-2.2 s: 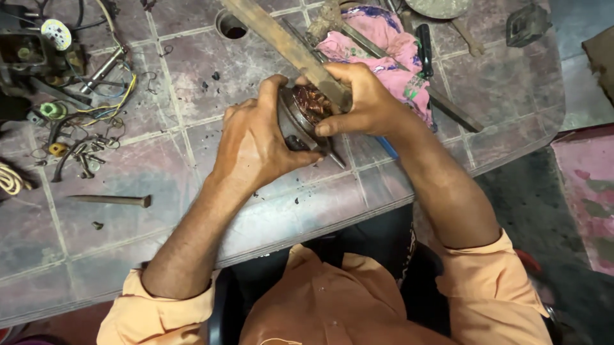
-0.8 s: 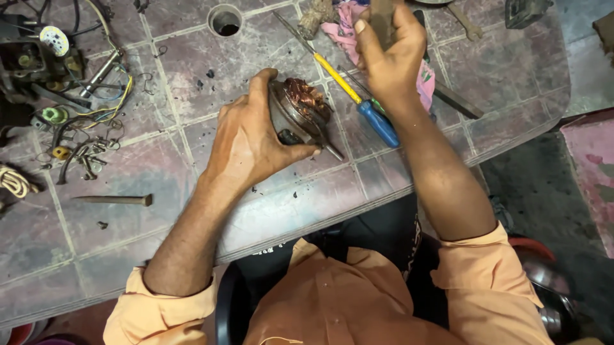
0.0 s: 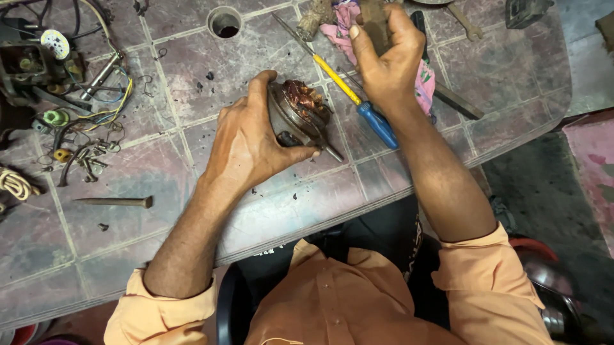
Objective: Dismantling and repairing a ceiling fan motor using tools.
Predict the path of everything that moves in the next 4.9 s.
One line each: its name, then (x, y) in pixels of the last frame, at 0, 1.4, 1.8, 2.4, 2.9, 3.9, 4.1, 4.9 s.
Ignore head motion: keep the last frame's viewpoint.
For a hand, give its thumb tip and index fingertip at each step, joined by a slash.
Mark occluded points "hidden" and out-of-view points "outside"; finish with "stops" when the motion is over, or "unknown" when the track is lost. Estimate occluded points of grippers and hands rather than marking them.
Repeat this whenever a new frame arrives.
rusty hacksaw blade: (374, 21) (376, 22) (375, 22) (372, 25) (403, 41) (281, 82) (286, 80) (305, 96)
left hand: (313, 153)/(270, 71) (312, 153)/(271, 72) (313, 153)/(270, 72) (313, 153)/(272, 72) (311, 150)/(264, 77) (316, 149)/(254, 66) (317, 141)/(261, 78) (314, 143)/(264, 88)
right hand: (355, 27)/(363, 21) (356, 29)/(365, 20) (357, 28)/(364, 25) (358, 32)/(362, 18) (398, 64)/(391, 59) (347, 162)/(344, 146) (349, 157)/(363, 162) (378, 182)/(378, 177)

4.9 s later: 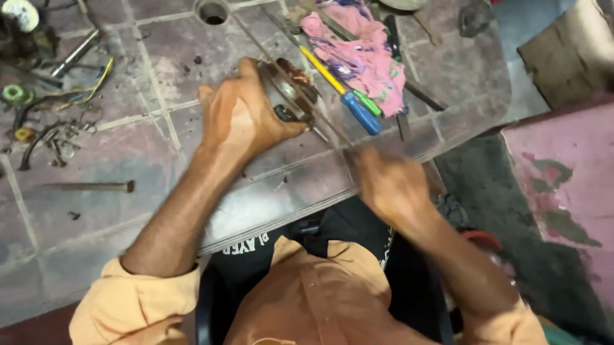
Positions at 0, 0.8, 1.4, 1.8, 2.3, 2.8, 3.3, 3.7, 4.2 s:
round fan motor with copper windings: (287, 90) (284, 89) (280, 89) (279, 82) (272, 82) (276, 76) (295, 91) (303, 95) (293, 83)
rusty hacksaw blade: (293, 83) (273, 60) (271, 63) (325, 121) (260, 56) (276, 66) (281, 59) (276, 48) (277, 55)
left hand: (302, 128)/(253, 76) (296, 127)/(245, 69) (292, 130)/(242, 73) (293, 122)/(241, 65) (293, 119)/(239, 64) (296, 114)/(242, 55) (306, 129)/(266, 68) (316, 129)/(279, 74) (313, 123)/(260, 36)
right hand: (362, 162)/(361, 158) (341, 139)/(347, 139) (334, 135)/(339, 134) (384, 185)/(387, 178) (317, 121)/(325, 115) (343, 143)/(354, 148) (325, 111)/(331, 120) (323, 123)/(335, 126) (315, 107)/(326, 111)

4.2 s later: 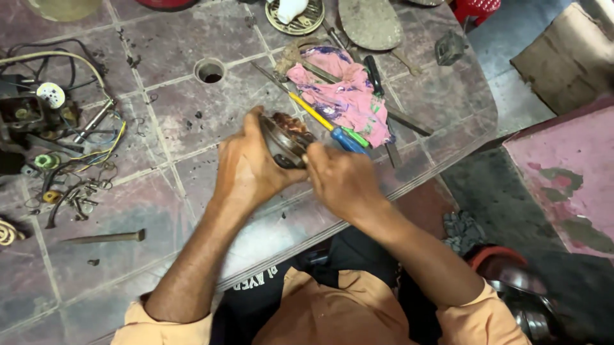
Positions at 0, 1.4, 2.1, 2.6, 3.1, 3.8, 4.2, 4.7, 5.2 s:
round fan motor with copper windings: (286, 140) (280, 132) (285, 134) (281, 130) (278, 122) (276, 124) (277, 122) (286, 128) (279, 123)
rusty hacksaw blade: (269, 119) (264, 120) (285, 131) (253, 96) (294, 134) (284, 122) (323, 166) (277, 112) (265, 101)
left hand: (307, 172)/(254, 105) (297, 164)/(250, 111) (305, 167)/(258, 112) (298, 164)/(254, 111) (296, 153)/(250, 104) (293, 158)/(247, 99) (294, 156)/(249, 103) (299, 165)/(254, 110) (302, 156)/(256, 107)
right hand: (306, 159)/(317, 161) (320, 168)/(325, 171) (331, 180)/(340, 182) (307, 147)/(315, 153) (356, 197)/(359, 194) (340, 183)/(344, 171) (373, 221)/(375, 215) (327, 169)/(329, 168) (316, 148)/(318, 144)

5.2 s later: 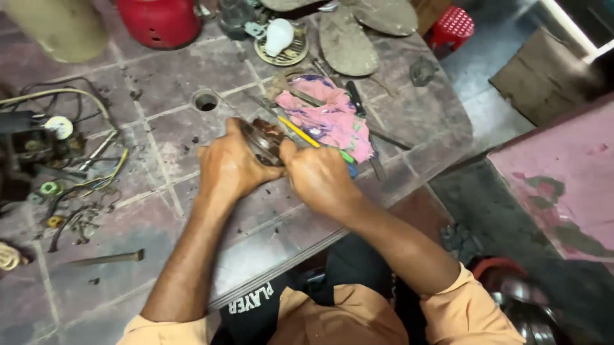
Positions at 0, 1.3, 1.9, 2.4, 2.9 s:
rusty hacksaw blade: (248, 123) (264, 136) (251, 128) (249, 133) (257, 134)
right hand: (298, 162)/(299, 158) (312, 173)/(313, 171) (297, 165)/(304, 167) (298, 180)/(297, 166) (301, 171)/(300, 169)

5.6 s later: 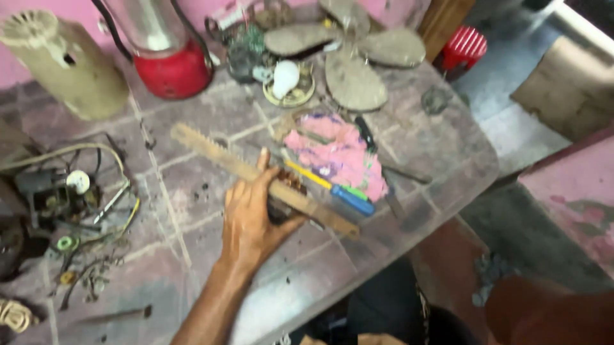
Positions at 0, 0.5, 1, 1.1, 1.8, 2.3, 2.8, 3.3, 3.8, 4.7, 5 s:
round fan motor with copper windings: (286, 198) (280, 199) (275, 199) (275, 198) (276, 193) stops
rusty hacksaw blade: (266, 181) (256, 181) (250, 177) (252, 178) (352, 127) (363, 118) (311, 121) (239, 122) (305, 114) (257, 167) (307, 123)
left hand: (301, 220)/(276, 167) (296, 222)/(269, 172) (293, 220)/(263, 170) (294, 220)/(264, 171) (302, 220)/(238, 155) (296, 222)/(246, 158) (298, 221)/(246, 154) (295, 220)/(253, 160) (296, 222)/(251, 157) (298, 215)/(251, 177) (298, 215)/(244, 162)

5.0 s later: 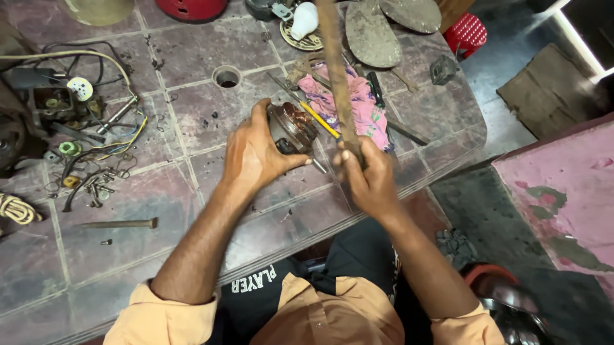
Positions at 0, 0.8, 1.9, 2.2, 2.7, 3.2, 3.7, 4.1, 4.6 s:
rusty hacksaw blade: (336, 67) (312, 65) (275, 92) (268, 92) (307, 142) (289, 116) (280, 106) (312, 143) (320, 151)
left hand: (307, 160)/(264, 96) (307, 161)/(264, 96) (308, 162)/(264, 112) stops
right hand: (345, 150)/(341, 147) (313, 144)/(320, 132) (332, 159)/(338, 156) (324, 153)/(330, 151) (355, 195)/(357, 190) (329, 163)/(331, 161) (320, 150)/(323, 149) (361, 196)/(365, 195) (373, 199)/(375, 196)

